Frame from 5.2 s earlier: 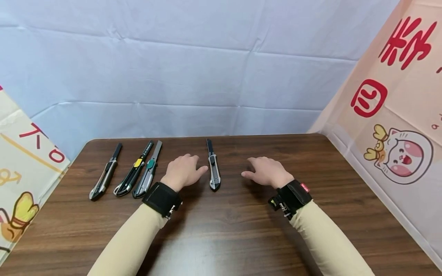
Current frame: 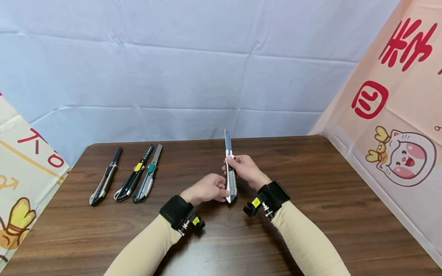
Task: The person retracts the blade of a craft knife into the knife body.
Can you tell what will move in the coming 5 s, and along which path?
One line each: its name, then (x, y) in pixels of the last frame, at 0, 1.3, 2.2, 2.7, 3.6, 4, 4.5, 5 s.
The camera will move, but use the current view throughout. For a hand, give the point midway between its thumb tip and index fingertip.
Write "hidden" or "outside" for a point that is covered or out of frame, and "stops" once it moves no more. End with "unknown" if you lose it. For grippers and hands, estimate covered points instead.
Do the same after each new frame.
left hand: (236, 192) (235, 193) (234, 186) (235, 188) (233, 187) (233, 187) (232, 184) (233, 183)

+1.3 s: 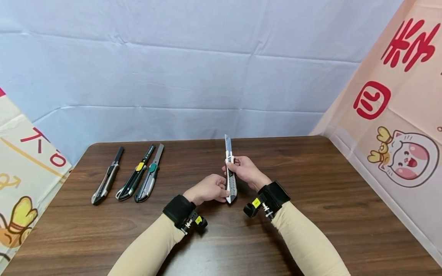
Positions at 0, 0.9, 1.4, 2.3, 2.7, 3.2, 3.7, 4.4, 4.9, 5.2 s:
silver craft knife with black slider: (231, 176) (230, 170) (230, 171) (229, 173) (229, 173) (229, 167) stops
left hand: (236, 193) (236, 186) (236, 188) (235, 187) (235, 187) (234, 184) stops

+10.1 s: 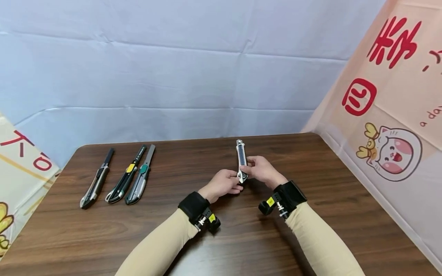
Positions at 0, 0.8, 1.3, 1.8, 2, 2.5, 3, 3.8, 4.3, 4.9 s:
silver craft knife with black slider: (242, 161) (258, 158) (262, 162) (263, 163) (262, 163) (254, 165) stops
silver craft knife with teal slider: (141, 179) (141, 179) (141, 179) (141, 179) (141, 179) (141, 179) (141, 179) (143, 171) (144, 171) (154, 165)
left hand: (245, 178) (260, 175) (259, 175) (248, 170) (239, 168) (207, 165) (169, 163) (150, 177) (149, 177) (162, 171)
right hand: (246, 164) (264, 163) (269, 164) (271, 165) (273, 162) (251, 158) (218, 163) (201, 165) stops

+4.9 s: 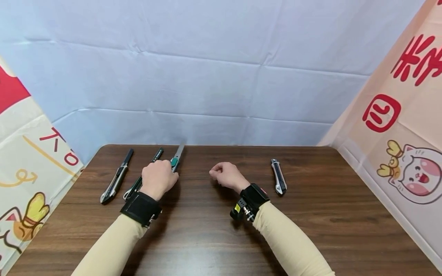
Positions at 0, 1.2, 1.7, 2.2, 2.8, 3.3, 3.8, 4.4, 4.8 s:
silver craft knife with teal slider: (171, 169) (224, 171) (230, 175) (235, 176) stops
left hand: (177, 175) (228, 175) (231, 174) (235, 186) (239, 190) stops
right hand: (215, 173) (230, 168) (236, 166) (241, 168) (242, 166) (241, 164) stops

